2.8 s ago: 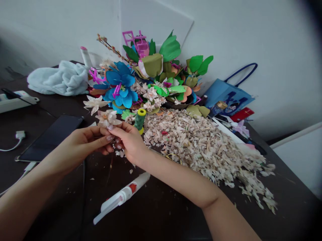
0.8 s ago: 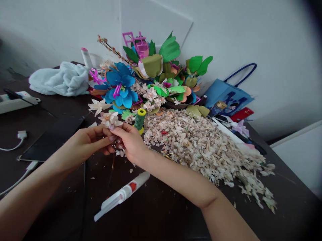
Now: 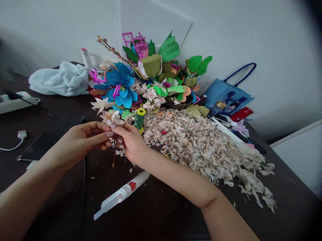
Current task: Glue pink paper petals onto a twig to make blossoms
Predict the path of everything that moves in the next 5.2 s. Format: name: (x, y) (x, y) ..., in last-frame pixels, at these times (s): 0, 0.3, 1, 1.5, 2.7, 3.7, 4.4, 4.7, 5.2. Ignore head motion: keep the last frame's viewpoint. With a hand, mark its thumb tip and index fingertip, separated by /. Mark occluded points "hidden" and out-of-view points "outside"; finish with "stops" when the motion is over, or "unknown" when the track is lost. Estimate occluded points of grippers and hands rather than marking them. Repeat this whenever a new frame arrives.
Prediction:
left hand: (113, 135)/(112, 132) (115, 137)/(113, 133) (114, 136)/(112, 133) (116, 138)/(112, 135) (112, 128)/(111, 125) (110, 126)/(112, 124) (113, 132)/(112, 127) (112, 132)/(110, 128) (111, 132)/(110, 128)

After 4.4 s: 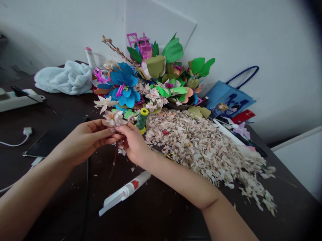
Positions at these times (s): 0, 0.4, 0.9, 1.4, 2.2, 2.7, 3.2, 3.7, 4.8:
twig with pale pink paper blossoms: (115, 126) (115, 126) (114, 127) (110, 128) (112, 128) (113, 128) (107, 125) (95, 129) hidden
left hand: (117, 130)/(116, 125) (116, 130)/(114, 127) (116, 131)/(114, 127) (113, 132)/(110, 128) unknown
right hand: (115, 127)/(120, 128) (115, 127)/(120, 129) (111, 128)/(116, 128) (130, 128)/(131, 129) (147, 126)/(150, 129) (118, 131)/(122, 131) (136, 122)/(138, 124) (152, 126)/(151, 130) (157, 137)/(156, 141)

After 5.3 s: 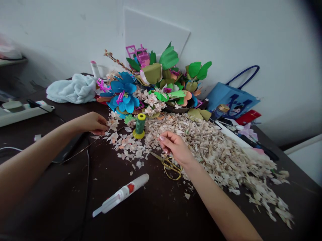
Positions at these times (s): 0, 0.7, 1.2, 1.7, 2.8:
twig with pale pink paper blossoms: (102, 133) (105, 139) stops
left hand: (111, 127)/(109, 128) (110, 128)/(108, 128) (154, 145)/(150, 146) (144, 136)/(138, 142) (144, 139)/(135, 149)
right hand: (160, 137)/(161, 141) (159, 137)/(155, 142) (158, 137)/(148, 142) (162, 134)/(153, 138) (161, 136)/(157, 139)

